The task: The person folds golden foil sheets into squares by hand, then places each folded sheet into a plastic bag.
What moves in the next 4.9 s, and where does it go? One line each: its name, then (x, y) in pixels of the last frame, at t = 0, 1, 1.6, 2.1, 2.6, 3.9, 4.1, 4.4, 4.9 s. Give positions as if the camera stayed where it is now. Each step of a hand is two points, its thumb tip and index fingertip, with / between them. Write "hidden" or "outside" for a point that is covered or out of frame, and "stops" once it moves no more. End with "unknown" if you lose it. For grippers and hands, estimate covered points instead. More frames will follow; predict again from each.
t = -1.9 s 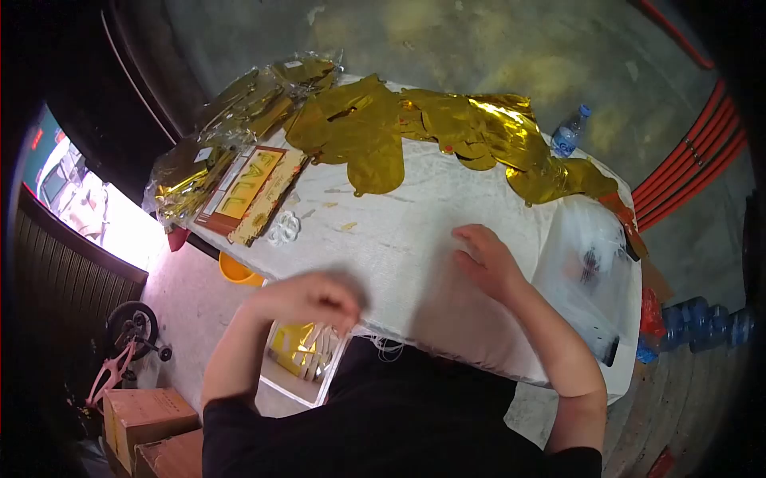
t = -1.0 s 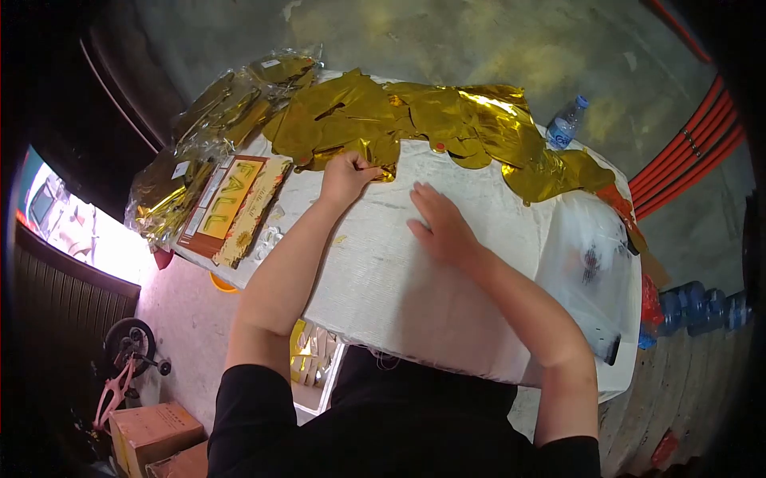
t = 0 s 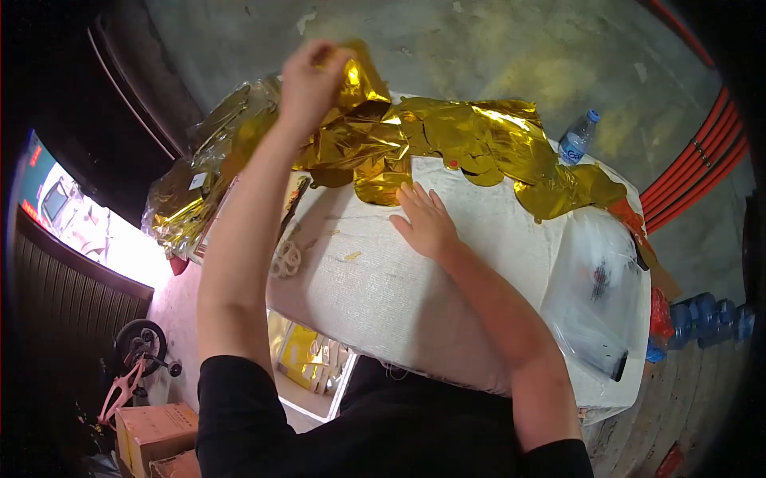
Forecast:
gold foil letter A balloon: (323, 102) (369, 114) (507, 110) (523, 181) (541, 181) (463, 269) stops
long gold foil letter balloon: (473, 131) (473, 131) (473, 131) (473, 131) hidden (489, 133) (488, 130) (489, 125) (486, 143)
left hand: (350, 54)/(337, 49) (364, 154)/(360, 125) (352, 146)/(336, 131) (438, 207)/(423, 168) (455, 150)/(458, 139) (452, 156)/(445, 155) (449, 100)/(445, 110) (447, 101)/(449, 110) (483, 162)/(487, 171)
right hand: (396, 219)/(403, 189) (461, 123)/(453, 119) (647, 140)/(634, 128) (605, 222)/(592, 203) (661, 252)/(660, 229) (467, 303)/(471, 263) (467, 304)/(470, 264) (472, 285)/(482, 244) (489, 155)/(491, 167)

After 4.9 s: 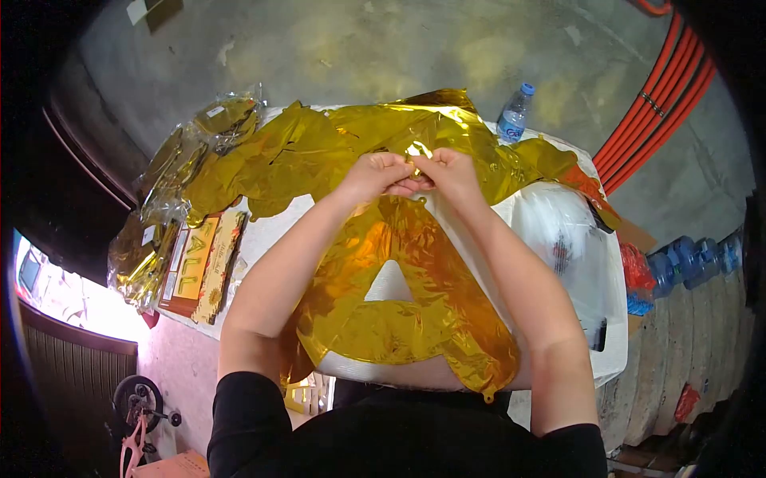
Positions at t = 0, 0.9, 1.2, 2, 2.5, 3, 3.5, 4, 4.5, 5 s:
long gold foil letter balloon: (413, 141) (413, 142) (411, 143) (408, 131) (503, 114) (497, 122) (515, 137) (502, 98) (514, 113) (626, 102)
left hand: (409, 163)/(416, 171) (399, 153)/(399, 152) (411, 161)/(408, 162) (308, 109)/(291, 99) (407, 262)/(414, 224) (380, 179)/(387, 152) (386, 146)/(387, 147) (386, 153)/(388, 145) (444, 167)/(434, 144) (435, 167)/(428, 138)
right hand: (414, 155)/(419, 166) (435, 149)/(432, 168) (415, 162)/(418, 156) (498, 123)/(496, 132) (553, 64)/(547, 65) (540, 76)/(534, 76) (585, 84)/(577, 95) (567, 63)/(565, 66) (581, 74)/(573, 88) (666, 73)/(665, 65)

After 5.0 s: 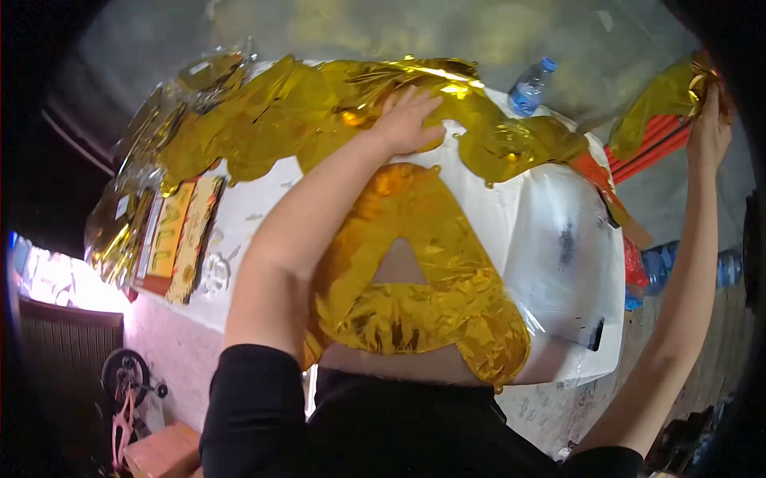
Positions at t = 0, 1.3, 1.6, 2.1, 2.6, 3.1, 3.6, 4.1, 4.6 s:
long gold foil letter balloon: (658, 102) (409, 274) (401, 260) (405, 291) (417, 277) (395, 252) (394, 273) stops
left hand: (440, 133)/(434, 102) (346, 304)/(357, 264) (337, 307)/(359, 265) (367, 220)/(354, 199) (387, 192)/(378, 187) (365, 156)/(350, 138) (347, 277)/(354, 238) (346, 279)/(347, 234) (345, 278)/(346, 234)

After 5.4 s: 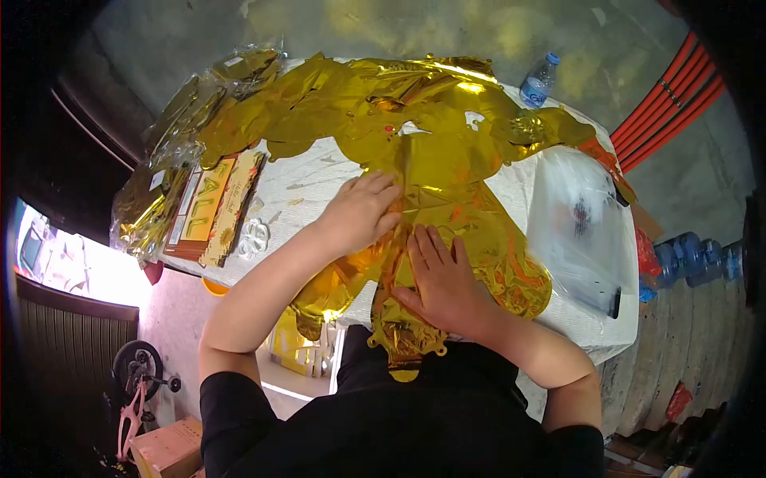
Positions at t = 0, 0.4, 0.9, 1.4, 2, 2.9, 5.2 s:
gold foil letter L balloon: (537, 131) (537, 131) (537, 131) (537, 131) (536, 131) (561, 106) (530, 129)
left hand: (393, 220)/(396, 186) (410, 203)/(413, 180) (403, 207)/(402, 184) (401, 212)/(405, 183) unknown
right hand: (399, 289)/(416, 238) (396, 291)/(414, 239) (396, 290)/(416, 239) (435, 248)/(438, 233) (514, 161)/(516, 156) (589, 107)/(585, 112) (494, 145)/(501, 148)

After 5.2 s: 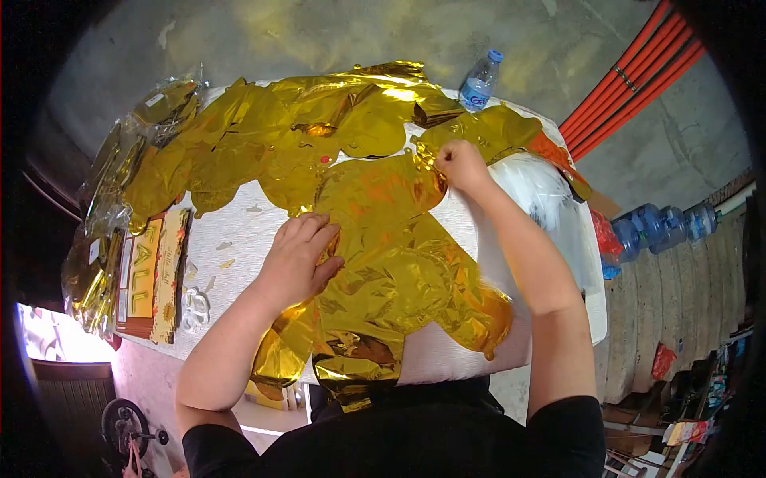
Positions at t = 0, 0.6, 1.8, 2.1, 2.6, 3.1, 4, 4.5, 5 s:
gold foil letter L balloon: (473, 137) (473, 136) (463, 142) (483, 128) (611, 85) (533, 43) (398, 278) (376, 285) (363, 285)
right hand: (434, 161)/(442, 163) (428, 157)/(434, 143) (461, 144)/(468, 148) (516, 103)/(517, 107) (660, 60)/(658, 56) (620, 32)/(602, 12) (403, 312)/(402, 290) (350, 281)/(353, 229) (334, 277)/(341, 226)

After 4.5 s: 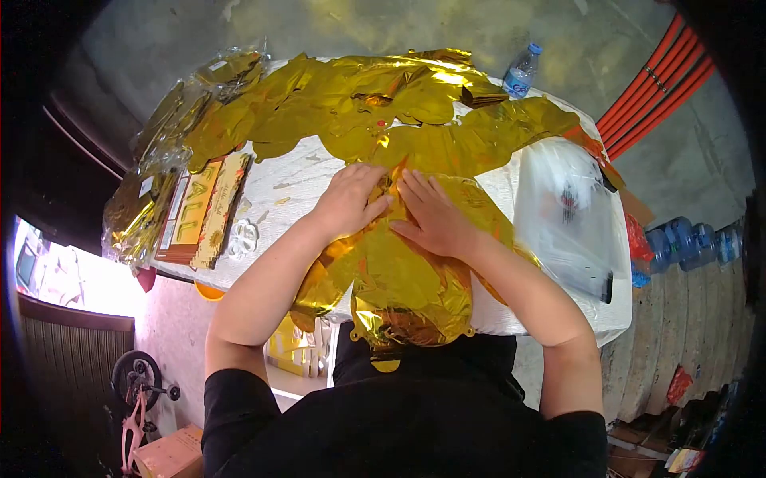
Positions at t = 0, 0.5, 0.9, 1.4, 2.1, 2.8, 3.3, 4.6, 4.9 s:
left hand: (386, 201)/(384, 170) (384, 198)/(382, 159) (381, 197)/(379, 158) (378, 194)/(381, 156) (350, 336)/(342, 340) (380, 326)/(386, 340) (380, 324)/(383, 342) stops
right hand: (395, 227)/(403, 181) (381, 222)/(392, 178) (376, 220)/(390, 177) (372, 220)/(388, 177) unknown

